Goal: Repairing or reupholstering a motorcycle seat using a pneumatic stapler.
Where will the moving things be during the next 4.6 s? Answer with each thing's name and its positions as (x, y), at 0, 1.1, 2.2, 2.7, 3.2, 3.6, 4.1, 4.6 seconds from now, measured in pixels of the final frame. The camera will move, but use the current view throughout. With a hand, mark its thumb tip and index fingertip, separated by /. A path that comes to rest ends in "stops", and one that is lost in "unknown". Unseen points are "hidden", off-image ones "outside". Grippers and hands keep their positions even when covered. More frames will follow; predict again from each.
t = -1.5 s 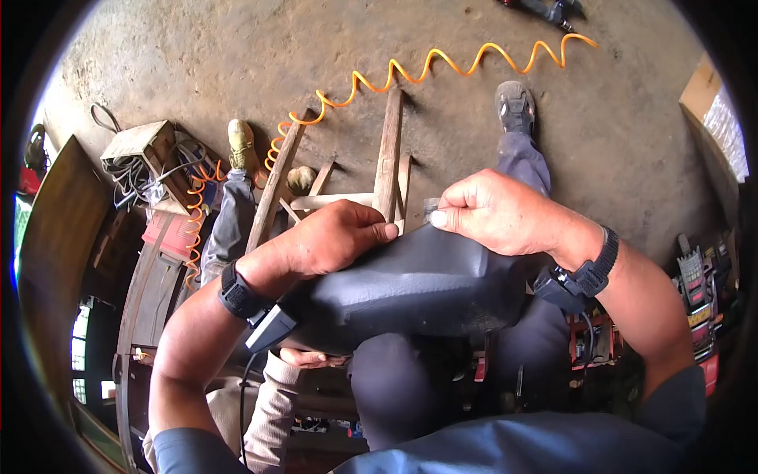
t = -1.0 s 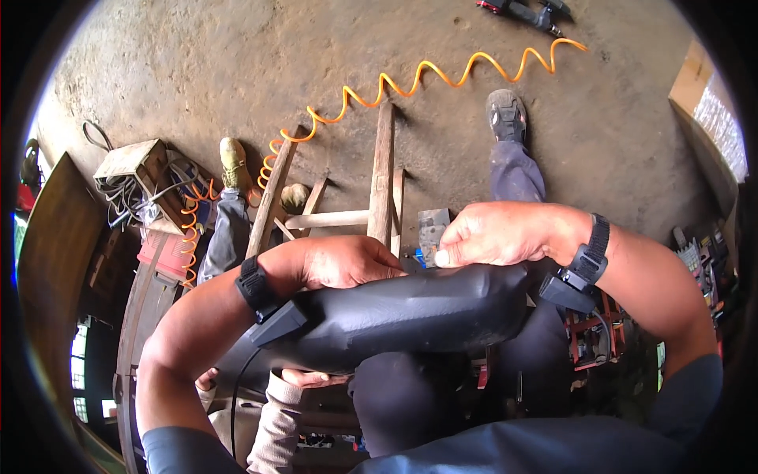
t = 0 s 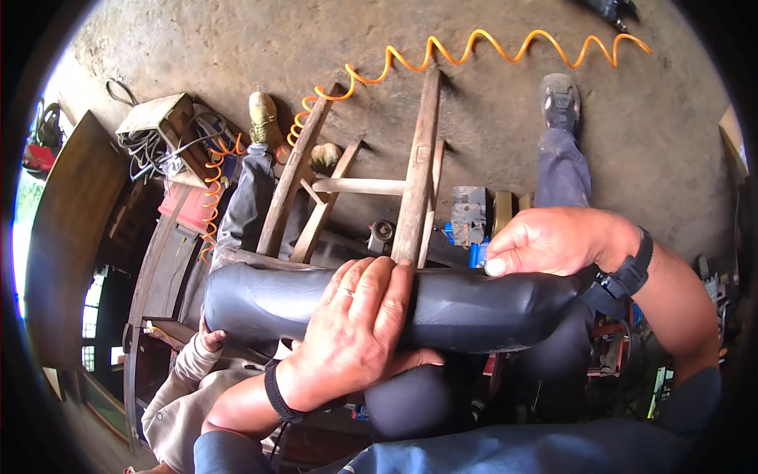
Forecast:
black motorcycle seat: (385, 308) (413, 309) (375, 321) (339, 318) (333, 311) (340, 314) (326, 321) (364, 325)
left hand: (431, 361)/(405, 269) (479, 345)/(468, 272) (488, 340)/(466, 271) (360, 349)/(314, 306) (387, 332)/(337, 270) (398, 290)/(355, 266) (416, 300)/(378, 239) (451, 271)/(413, 257)
right hand: (483, 273)/(496, 284) (468, 259)/(465, 273) (468, 296)/(497, 265) (492, 266)/(511, 270) (505, 259)/(516, 261) (496, 259)/(512, 263) (492, 255)/(509, 261) (478, 251)/(495, 255)

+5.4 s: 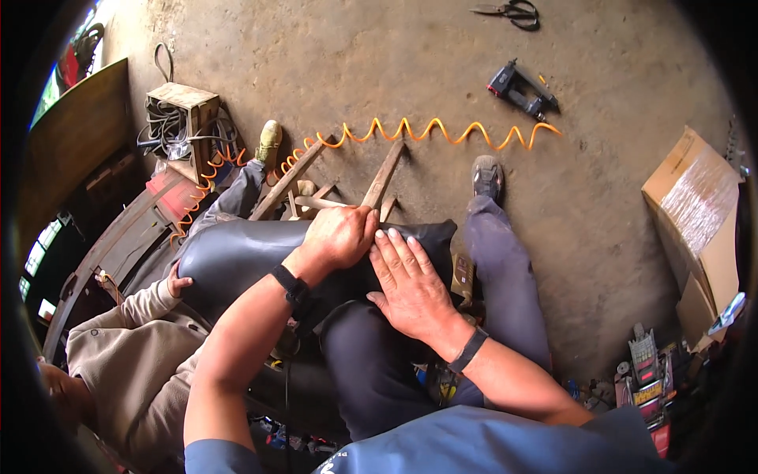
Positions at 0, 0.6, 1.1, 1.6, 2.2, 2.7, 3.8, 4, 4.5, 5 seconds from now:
black motorcycle seat: (310, 265) (312, 265) (297, 272) (302, 255) (231, 268) (267, 268) (286, 281) (285, 256) (299, 226) (292, 260)
pneumatic stapler with orange hose: (520, 90) (520, 90) (520, 90) (520, 90) (520, 90) (520, 90) (520, 90) (520, 90) (513, 86) (525, 67)
left hand: (374, 217)/(362, 225) (378, 207)/(360, 225) (286, 324)/(287, 310) (310, 296)/(323, 275) (272, 279)/(282, 242) (321, 302)/(307, 308) (370, 236)/(354, 238) (374, 238)/(357, 240) (353, 255)/(339, 248) (382, 238)/(365, 243)
right hand: (370, 296)/(374, 245) (386, 219)/(401, 230) (387, 220)/(407, 231) (395, 199)/(421, 206) (247, 271)/(291, 256) (335, 296)/(350, 265) (374, 280)/(332, 240) (401, 207)/(355, 148) (528, 100)/(531, 74) (524, 69)/(524, 61)

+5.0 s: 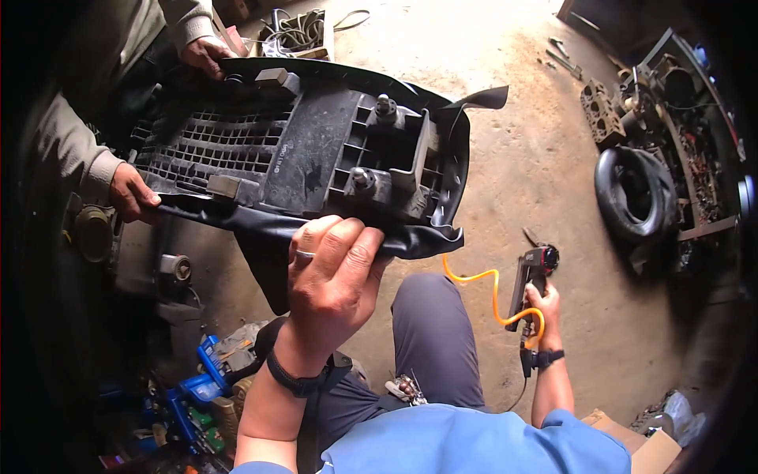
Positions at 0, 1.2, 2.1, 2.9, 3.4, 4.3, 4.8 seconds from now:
black motorcycle seat: (296, 152) (299, 152) (282, 153) (287, 154) (281, 153) (268, 152) (270, 149)
pneumatic stapler with orange hose: (533, 284) (406, 223) (400, 241) (348, 228) (309, 245) (299, 236) (262, 228)
left hand: (371, 258)/(375, 233) (381, 267)/(386, 233) (335, 256)/(340, 233) (338, 257)/(341, 230) (314, 254)/(313, 237) (284, 250)/(284, 228) (286, 244)/(286, 225)
right hand: (527, 288)/(530, 284) (458, 259)/(467, 273) (438, 278)/(462, 279) (417, 246)/(432, 282) (375, 266)/(387, 288) (359, 246)/(373, 275) (328, 232)/(359, 271)

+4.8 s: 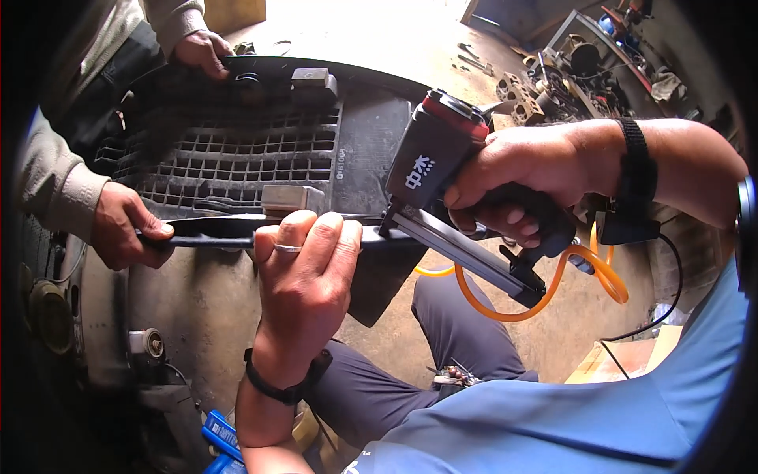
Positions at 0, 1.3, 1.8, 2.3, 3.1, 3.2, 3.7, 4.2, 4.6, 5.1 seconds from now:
pneumatic stapler with orange hose: (450, 184) (409, 193) (395, 194) (363, 200) (368, 204) (400, 178) (541, 265) (492, 296) (483, 305) (498, 286)
left hand: (348, 250)/(352, 226) (304, 259)/(304, 232) (289, 255)/(289, 231) (273, 256)/(258, 225) (263, 247)/(233, 212) (265, 252)/(235, 204) (291, 273)/(267, 240) (277, 265)/(269, 238) (320, 276)/(331, 251) (325, 265)/(324, 240)
right hand: (454, 199)/(473, 233) (405, 208)/(433, 248) (383, 206)/(418, 249) (351, 216)/(394, 259) (337, 212)/(367, 255) (396, 173)/(390, 234) (537, 274)/(537, 267) (495, 308)/(496, 291) (478, 316)/(490, 293) (492, 298)/(493, 290)

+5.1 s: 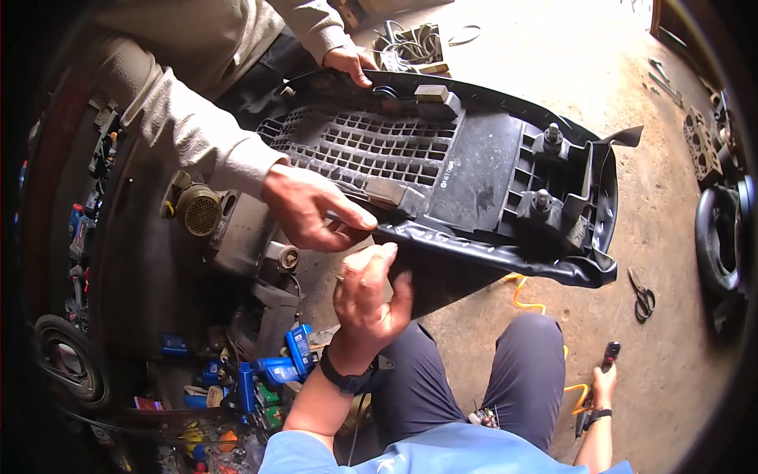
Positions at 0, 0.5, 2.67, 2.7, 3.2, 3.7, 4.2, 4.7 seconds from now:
black motorcycle seat: (432, 166) (414, 169) (398, 174) (396, 174) (386, 173) (386, 181) (385, 183) (388, 171)
pneumatic stapler with orange hose: (610, 359) (654, 403) (461, 388) (461, 385) (413, 292) (402, 286) (385, 257) (540, 370)
left hand: (401, 268)/(397, 250) (387, 269)/(391, 272) (366, 235)/(363, 218) (368, 235)/(364, 217) (372, 229)/(375, 213) (381, 234)/(380, 210) (379, 220)/(378, 213) (379, 194)/(393, 187)
right hand: (597, 369)/(604, 361) (613, 456)/(621, 408) (385, 401)/(409, 367) (382, 396)/(410, 363) (351, 273)/(365, 276) (344, 266)/(334, 282) (324, 237)/(328, 248) (394, 379)/(465, 325)

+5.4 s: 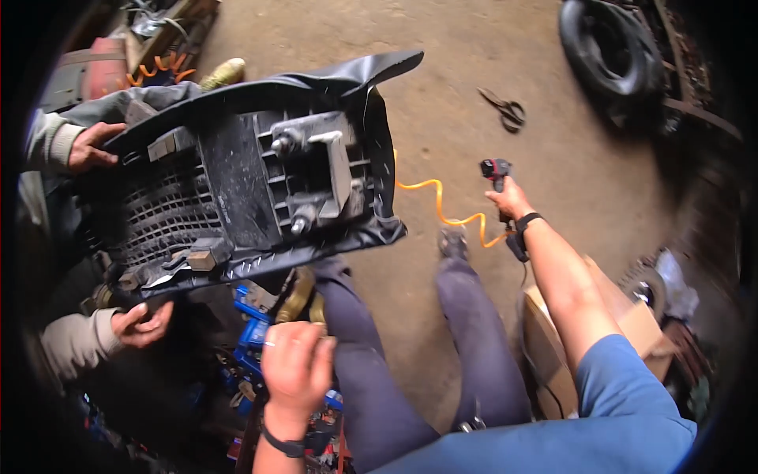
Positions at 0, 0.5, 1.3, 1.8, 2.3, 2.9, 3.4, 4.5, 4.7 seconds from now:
black motorcycle seat: (231, 190) (227, 193) (218, 211) (228, 216) (228, 200) (231, 207) (231, 214) (224, 186) (220, 200)
pneumatic stapler with orange hose: (499, 180) (483, 154) (455, 283) stops
left hand: (325, 338)/(317, 328) (369, 266)/(366, 245) (355, 291)/(350, 297) (341, 298)/(337, 305) (329, 287)/(325, 291) (346, 308)/(321, 309) (351, 297)/(332, 299) (324, 262)/(338, 246) (335, 293)/(332, 281)
right hand: (487, 192)/(499, 179) (479, 170)/(488, 144) (384, 283)/(344, 292) (353, 299)/(351, 304) (344, 279)/(344, 284) (342, 278)/(342, 278) (367, 310)/(327, 306) (340, 286)/(336, 285) (341, 279)/(337, 278)

